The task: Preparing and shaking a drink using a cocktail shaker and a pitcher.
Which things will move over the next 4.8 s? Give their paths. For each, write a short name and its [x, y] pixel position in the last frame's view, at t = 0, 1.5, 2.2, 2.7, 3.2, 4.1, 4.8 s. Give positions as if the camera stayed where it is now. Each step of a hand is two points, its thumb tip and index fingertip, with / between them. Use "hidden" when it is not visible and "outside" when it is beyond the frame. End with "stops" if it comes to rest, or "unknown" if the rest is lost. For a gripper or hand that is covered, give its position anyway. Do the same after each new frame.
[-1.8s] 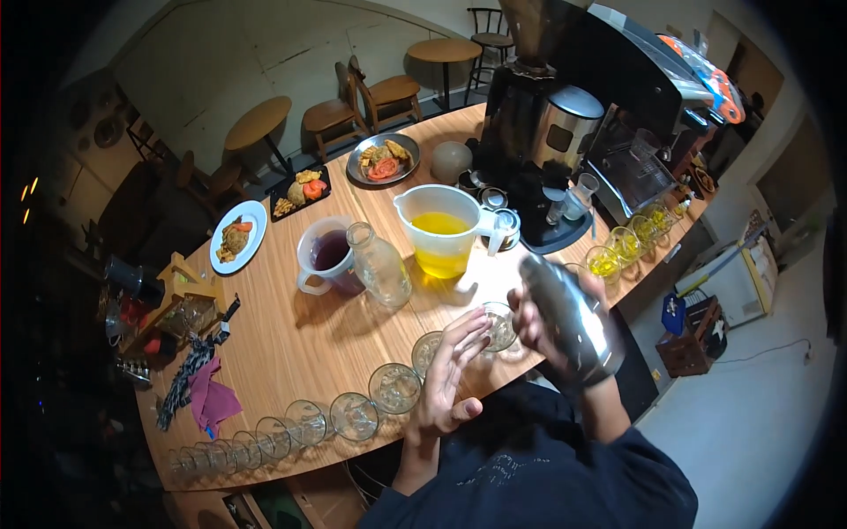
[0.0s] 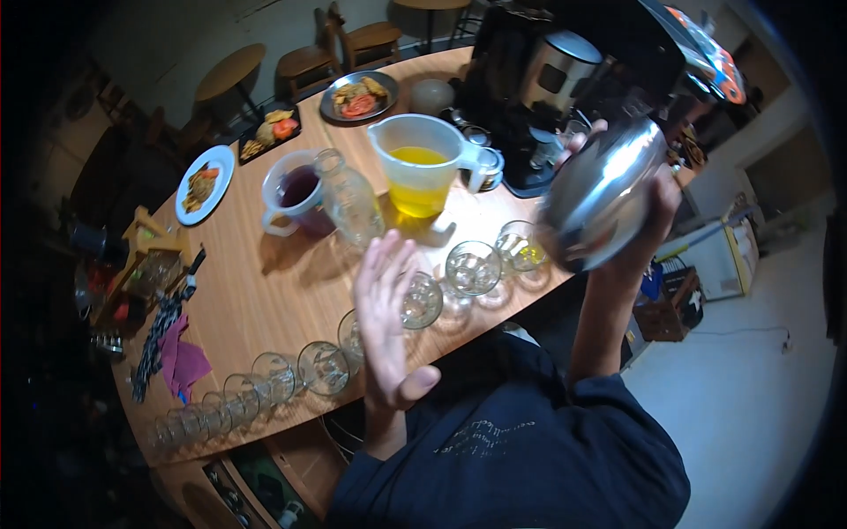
stainless steel cocktail shaker: [603, 193] [600, 220] [526, 293] [526, 213] [539, 225] [523, 206] [513, 220]
left hand: [450, 375]/[378, 241] [541, 376]/[501, 250] [478, 339]/[480, 251] [380, 345]/[394, 288] [391, 347]/[433, 278] [398, 364]/[441, 285] [386, 352]/[416, 273]
right hand: [651, 170]/[593, 133] [638, 193]/[593, 176] [549, 255]/[519, 233] [558, 140]/[468, 126] [532, 173]/[485, 185] [578, 168]/[526, 147] [493, 175]/[446, 176]

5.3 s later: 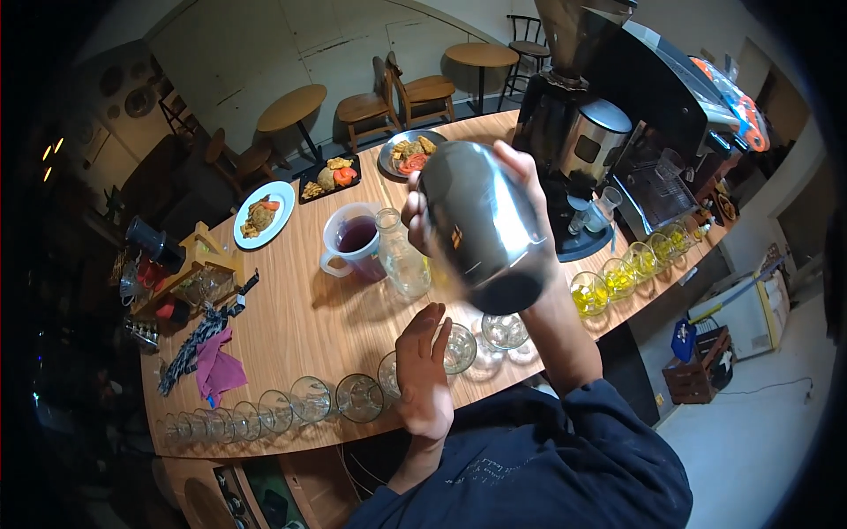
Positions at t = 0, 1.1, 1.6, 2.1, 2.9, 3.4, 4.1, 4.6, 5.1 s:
stainless steel cocktail shaker: [483, 225] [508, 330] [512, 222] [487, 241] [431, 198] [445, 220] [503, 219] [608, 243] [602, 341]
left hand: [412, 388]/[418, 315] [407, 393]/[408, 320] [425, 392]/[414, 306] [438, 364]/[423, 285] [462, 197]/[392, 171] [378, 267]/[368, 238] [459, 231]/[434, 218] [527, 278]/[506, 248] [594, 384]/[564, 290]
right hand: [506, 151]/[430, 168] [528, 280]/[500, 278] [552, 185]/[513, 175] [522, 204]/[505, 176] [482, 179]/[453, 170] [439, 266]/[463, 129] [545, 213]/[542, 154] [619, 241]/[664, 166] [637, 299]/[613, 298]

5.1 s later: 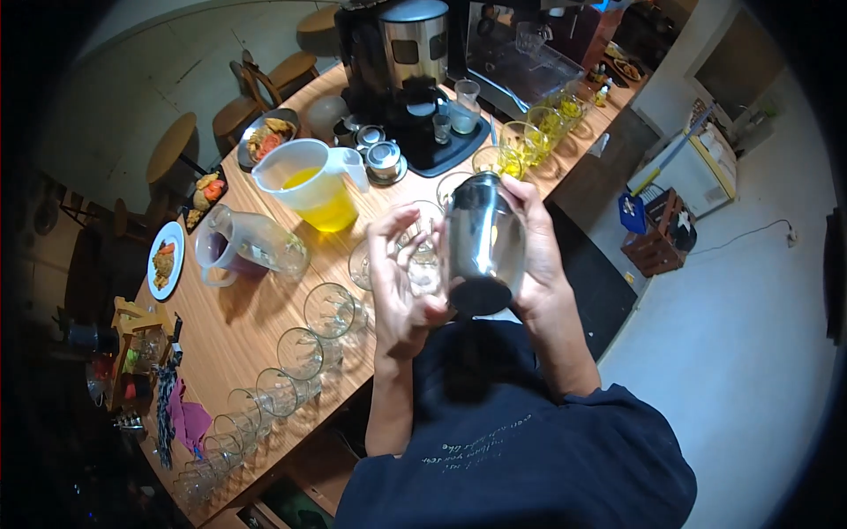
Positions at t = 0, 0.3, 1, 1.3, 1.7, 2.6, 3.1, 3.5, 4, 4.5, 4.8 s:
stainless steel cocktail shaker: [482, 243] [554, 233] [570, 257] [557, 240] [562, 212] [613, 166] [627, 134] [640, 130] [645, 140] stops
left hand: [439, 305]/[401, 204] [464, 307]/[450, 214] [526, 258]/[525, 223] [545, 325]/[528, 204] [578, 279]/[552, 169] [628, 161]/[607, 169] [636, 133]/[630, 146] [645, 127]/[647, 135] [649, 134]/[647, 145] [656, 134]/[650, 140] [655, 135]/[647, 136]
right hand: [505, 179]/[474, 189] [586, 195]/[582, 155] [582, 243]/[613, 207] [579, 228]/[586, 178] [558, 245]/[573, 164] [609, 89]/[612, 82] [601, 95]/[604, 84] [607, 97]/[614, 84] [607, 90]/[609, 86] [608, 88]/[612, 75] [620, 86]/[617, 77]

